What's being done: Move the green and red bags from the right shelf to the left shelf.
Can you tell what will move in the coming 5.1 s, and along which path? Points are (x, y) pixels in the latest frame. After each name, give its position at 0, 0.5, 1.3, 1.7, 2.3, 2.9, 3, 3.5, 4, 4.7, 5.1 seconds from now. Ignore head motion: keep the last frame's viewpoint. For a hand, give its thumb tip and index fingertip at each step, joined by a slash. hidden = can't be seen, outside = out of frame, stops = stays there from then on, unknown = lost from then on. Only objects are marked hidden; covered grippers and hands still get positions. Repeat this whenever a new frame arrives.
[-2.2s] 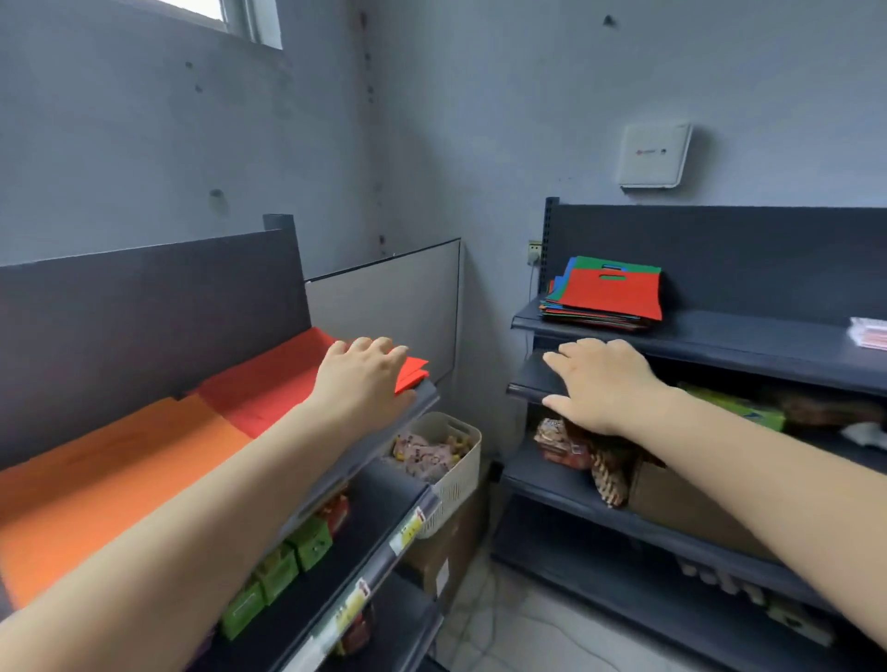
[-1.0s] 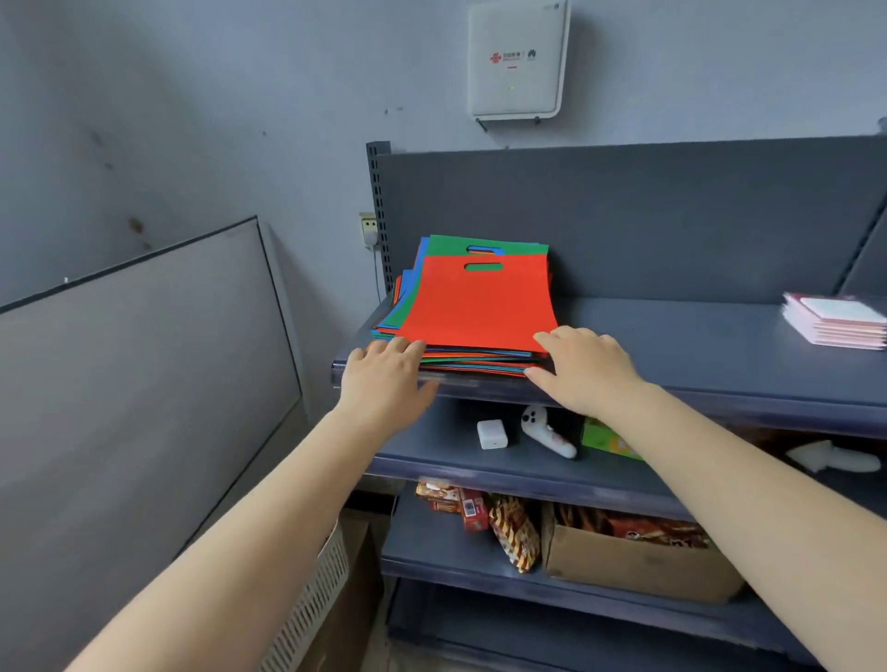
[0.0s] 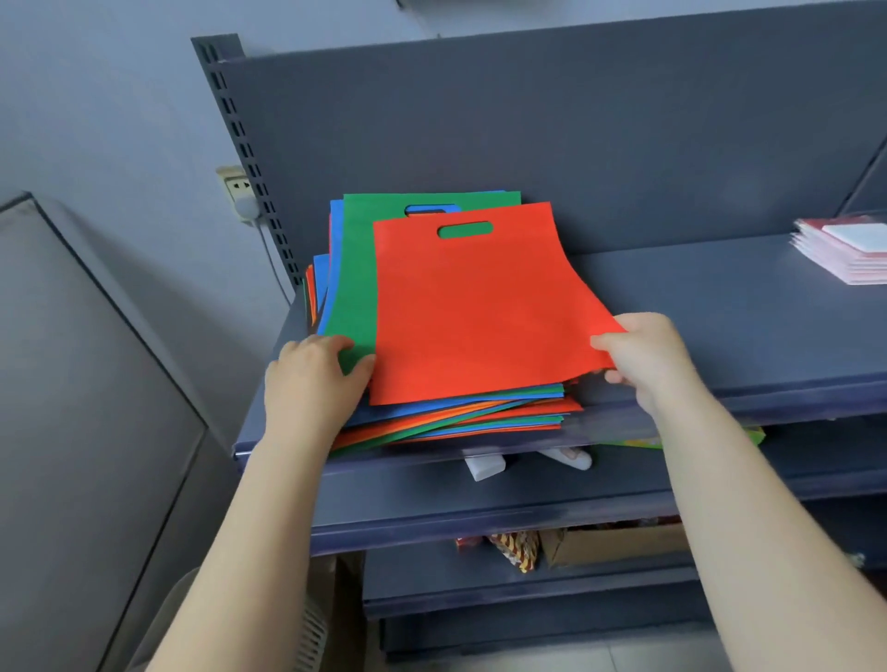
red tote bag: (478, 305) (492, 299) (486, 325) (321, 451) hidden hidden hidden hidden hidden hidden hidden
green tote bag: (360, 284) (361, 280) (269, 417) hidden hidden hidden hidden hidden hidden hidden hidden
left hand: (369, 354)/(347, 343) (332, 345)/(303, 331) (223, 607)/(212, 598) unknown
right hand: (597, 345)/(587, 349) (607, 332)/(592, 314) (668, 417)/(653, 377) outside unknown

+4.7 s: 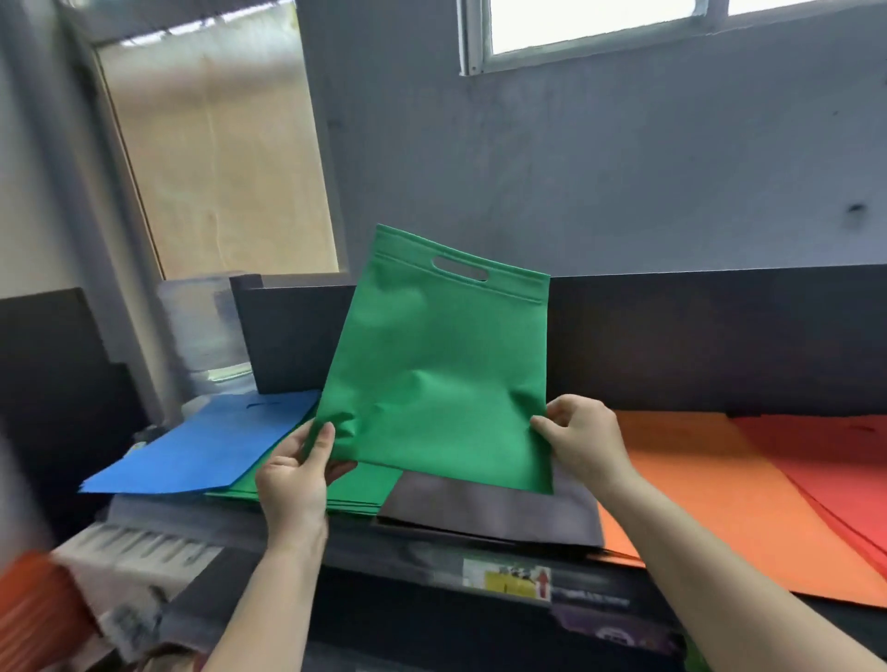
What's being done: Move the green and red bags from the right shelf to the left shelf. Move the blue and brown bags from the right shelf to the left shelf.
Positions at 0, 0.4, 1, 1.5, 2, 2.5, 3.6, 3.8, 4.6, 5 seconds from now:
green tote bag: (437, 367) (325, 408) (328, 447) stops
left hand: (325, 426)/(324, 419) (225, 443)/(219, 441) (308, 415)/(308, 397) (553, 385)/(544, 359) outside outside unknown
right hand: (534, 418)/(540, 417) (398, 436)/(407, 439) (414, 417)/(435, 409) (683, 410)/(700, 375) outside unknown

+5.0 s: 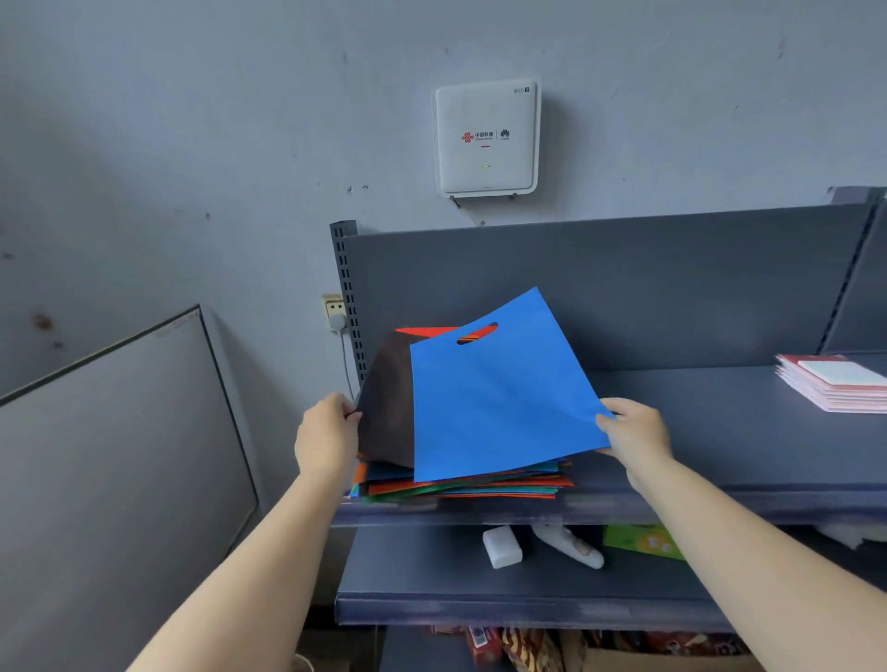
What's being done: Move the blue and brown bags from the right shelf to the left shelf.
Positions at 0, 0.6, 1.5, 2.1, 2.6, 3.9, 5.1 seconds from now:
blue tote bag: (499, 392) (494, 418) hidden hidden hidden hidden hidden
brown tote bag: (388, 402) (275, 466) hidden hidden hidden hidden hidden
left hand: (352, 411)/(352, 419) (160, 559)/(163, 585) unknown
right hand: (606, 422)/(586, 407) (640, 509)/(618, 474) unknown

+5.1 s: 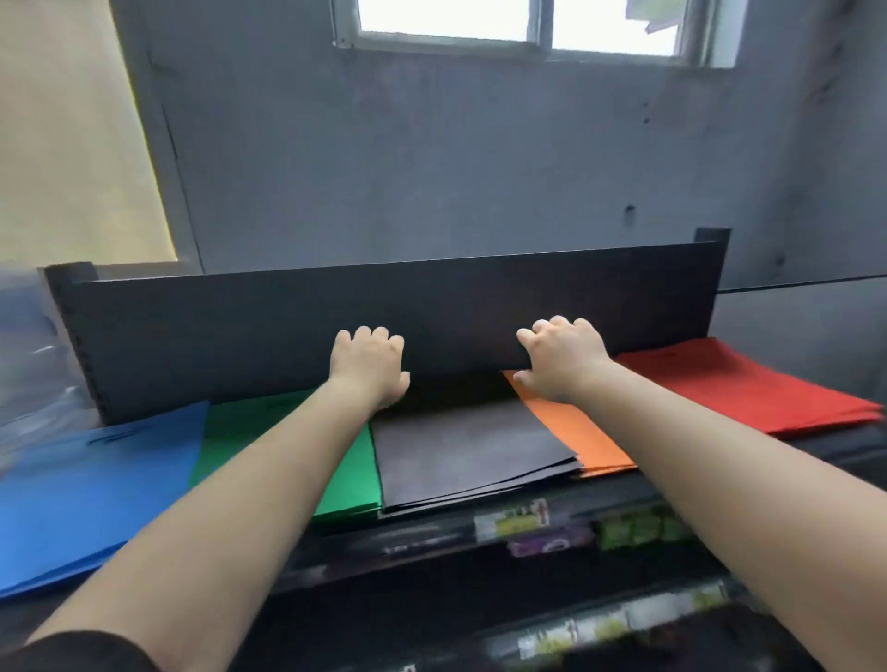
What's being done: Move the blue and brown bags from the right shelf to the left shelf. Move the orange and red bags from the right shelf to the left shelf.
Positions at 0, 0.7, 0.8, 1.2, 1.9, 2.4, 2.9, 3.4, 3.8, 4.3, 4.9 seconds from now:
orange tote bag: hidden outside outside outside outside outside outside outside outside outside (860, 301)
red tote bag: hidden outside outside outside outside outside outside outside outside outside (800, 300)
left hand: (409, 365)/(391, 345) (879, 391)/(843, 356) outside outside outside outside outside outside outside outside (812, 303)/(801, 301)
right hand: (506, 366)/(521, 338) outside outside outside outside outside outside outside outside outside outside

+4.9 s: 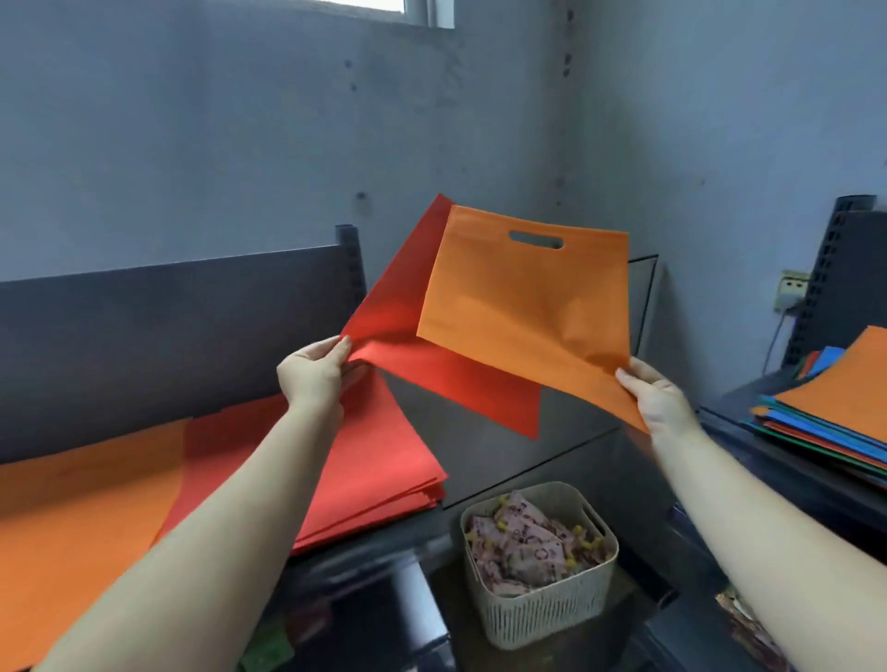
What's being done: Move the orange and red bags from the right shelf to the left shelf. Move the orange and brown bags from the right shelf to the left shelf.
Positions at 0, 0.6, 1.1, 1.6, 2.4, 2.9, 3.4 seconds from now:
orange tote bag: (534, 305) (369, 335) (268, 398) (190, 451) (155, 497) (155, 497) hidden
red tote bag: (409, 321) (319, 458) (366, 444) stops
left hand: (352, 340)/(347, 336) (169, 477)/(174, 483) (18, 505)/(19, 516) outside (220, 448)/(208, 423) (520, 408)/(505, 376) (782, 419)/(754, 384)
right hand: (613, 376)/(609, 360) (431, 406)/(425, 386) (329, 442)/(324, 418) (176, 483)/(196, 468) (321, 444)/(347, 412) (629, 414)/(648, 380) outside

